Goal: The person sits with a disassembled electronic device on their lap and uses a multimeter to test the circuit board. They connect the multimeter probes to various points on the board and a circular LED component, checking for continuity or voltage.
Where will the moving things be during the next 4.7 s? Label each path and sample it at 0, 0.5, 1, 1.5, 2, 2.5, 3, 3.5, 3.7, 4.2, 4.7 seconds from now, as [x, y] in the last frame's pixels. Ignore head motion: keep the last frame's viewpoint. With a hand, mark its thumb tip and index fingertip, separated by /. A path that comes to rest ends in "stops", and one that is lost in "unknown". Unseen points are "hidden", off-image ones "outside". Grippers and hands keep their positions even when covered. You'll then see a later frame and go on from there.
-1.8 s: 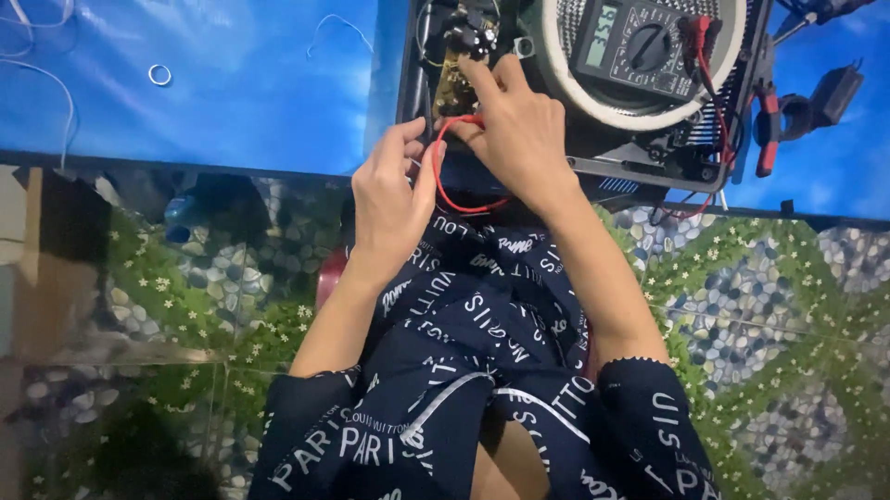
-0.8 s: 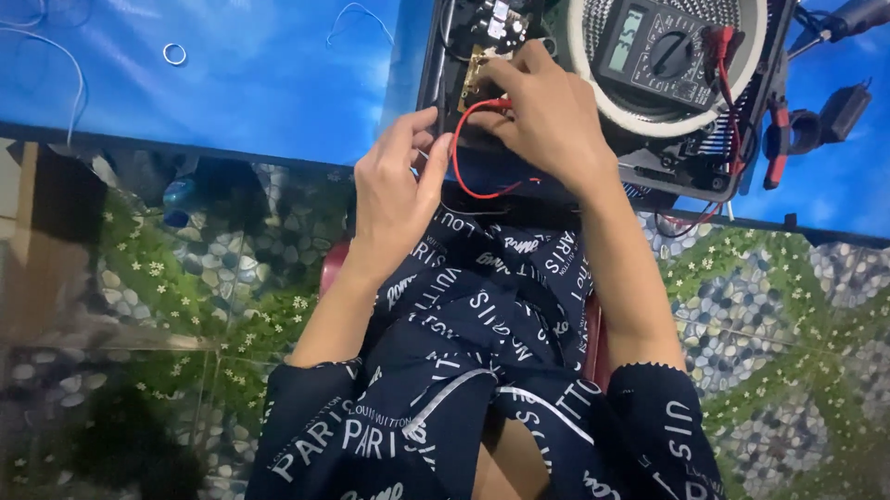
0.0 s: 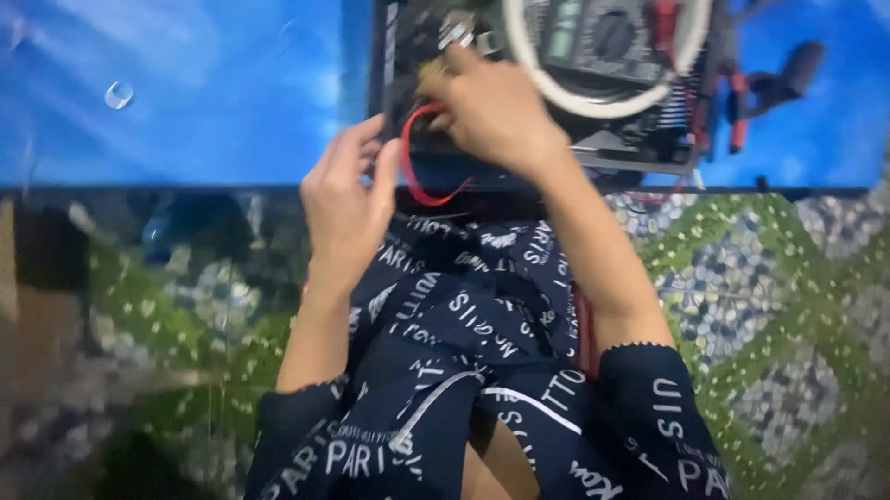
red multimeter probe: [437, 107] [454, 119] [571, 98] [527, 105] [504, 109] [506, 107] [497, 117] [653, 145] [657, 32] [651, 4] [666, 59]
black multimeter probe: [388, 118] [407, 102] [419, 89] [430, 102] [416, 104] [426, 110] [428, 115] [429, 119] [431, 117] [431, 124] [427, 115]
small circuit board: [445, 58] [441, 73] stops
black digital multimeter: [609, 33] [609, 33] [609, 33] [609, 33] [609, 33] [609, 33] [609, 33] [609, 33] [609, 33] outside [630, 11]
left hand: [393, 145]/[381, 120] [406, 131]/[398, 109] [411, 112]/[409, 91] [421, 120]/[422, 102] [404, 126]/[406, 109] [416, 131]/[415, 121] [416, 136]/[416, 131] [417, 136]/[418, 129] [418, 139]/[419, 131] [419, 146]/[419, 135] [421, 138]/[419, 124]
right hand: [438, 124]/[430, 95] [445, 132]/[427, 80] [644, 82]/[525, 48] [503, 96]/[510, 98] [480, 106]/[485, 102] [482, 102]/[486, 99] [471, 111]/[475, 112] [634, 105]/[600, 106] [600, 68]/outside [581, 13]/outside [646, 49]/outside

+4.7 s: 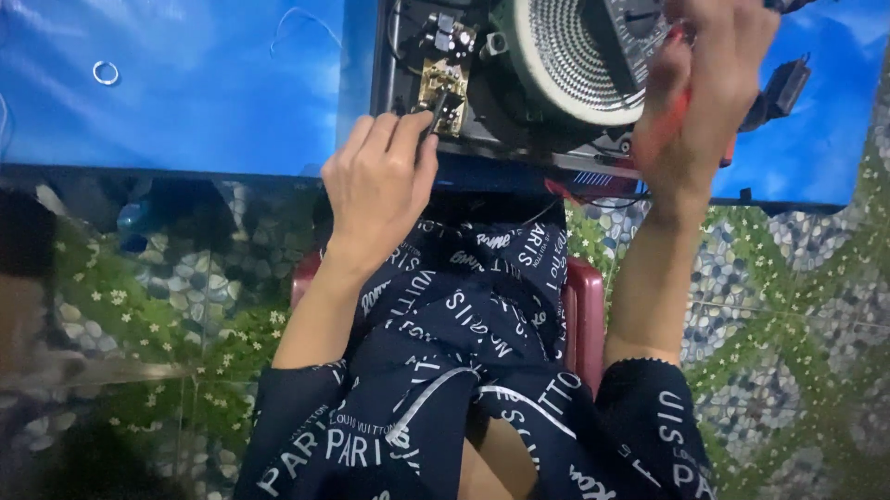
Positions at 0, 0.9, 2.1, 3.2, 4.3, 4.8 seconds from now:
red multimeter probe: [676, 69] [497, 142] [502, 134] [497, 133] [496, 126] [508, 121]
left hand: [428, 133]/[427, 120] [438, 144]/[434, 142] [433, 129]/[425, 127] [435, 119]/[429, 119] [438, 122]/[429, 123] [440, 125]/[432, 126]
right hand: [659, 58]/outside [463, 135]/[470, 131] [474, 131]/[477, 125] [469, 127]/[476, 124] [476, 120]/[480, 115] [499, 114]/[501, 109]

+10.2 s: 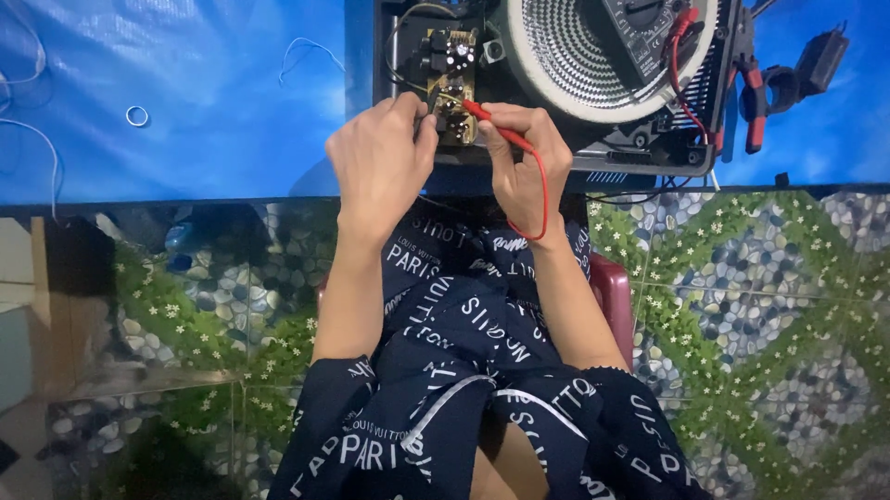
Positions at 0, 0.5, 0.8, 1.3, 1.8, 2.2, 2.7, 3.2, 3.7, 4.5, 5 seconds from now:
red multimeter probe: [498, 126] [500, 129] [502, 131] [497, 131] [488, 129] [492, 125] [493, 115] [495, 108] [504, 104] [508, 96] [479, 69]
black multimeter probe: [427, 106] [429, 106] [432, 106] [432, 107] [433, 105] [432, 104] [431, 104] [431, 103] [426, 95] [419, 89] [421, 85]
left hand: [425, 114]/[421, 118] [429, 116]/[422, 118] [429, 116]/[423, 118] [430, 117]/[422, 119] [432, 117]/[423, 119] [431, 118]/[423, 120] [432, 118]/[423, 121] [426, 113]/[417, 129] [425, 109]/[417, 112] [415, 98]/[409, 91] [415, 100]/[411, 93]
right hand: [485, 119]/[490, 115] [485, 122]/[493, 121] [487, 124]/[492, 120] [479, 122]/[487, 123] [467, 123]/[475, 122] [468, 119]/[477, 120] [473, 109]/[478, 106] [484, 106]/[486, 100] [490, 101]/[494, 98] [497, 97]/[499, 93] [476, 79]/[469, 64]

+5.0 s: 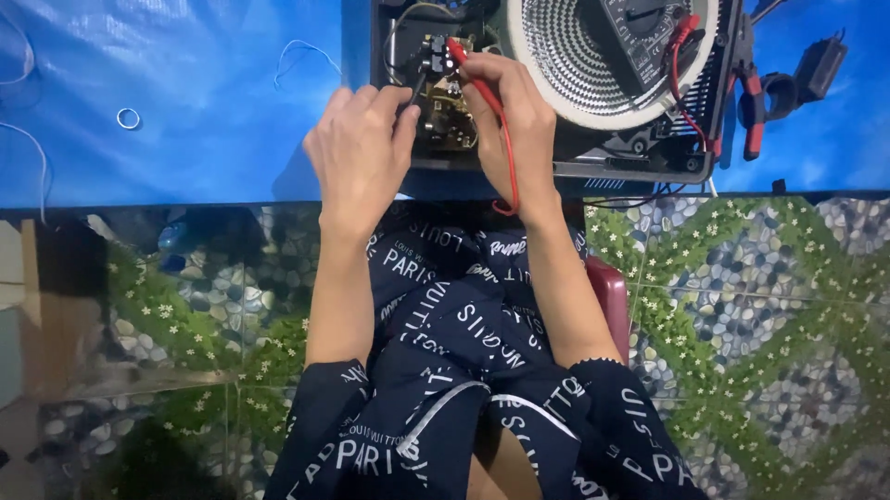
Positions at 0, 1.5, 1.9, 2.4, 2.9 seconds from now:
red multimeter probe: [474, 76] [475, 67] [475, 51] [449, 59] [463, 52]
black multimeter probe: [416, 90] [414, 61] [406, 43] [403, 28] [409, 26]
left hand: [410, 106]/[406, 98] [409, 66]/[400, 61] [410, 46]/[399, 43] [405, 43]/[394, 34] [408, 43]/[409, 31]
right hand: [471, 86]/[465, 71] [472, 82]/[467, 59] [473, 72]/[467, 43] [453, 80]/[442, 44] [463, 75]/[458, 39]

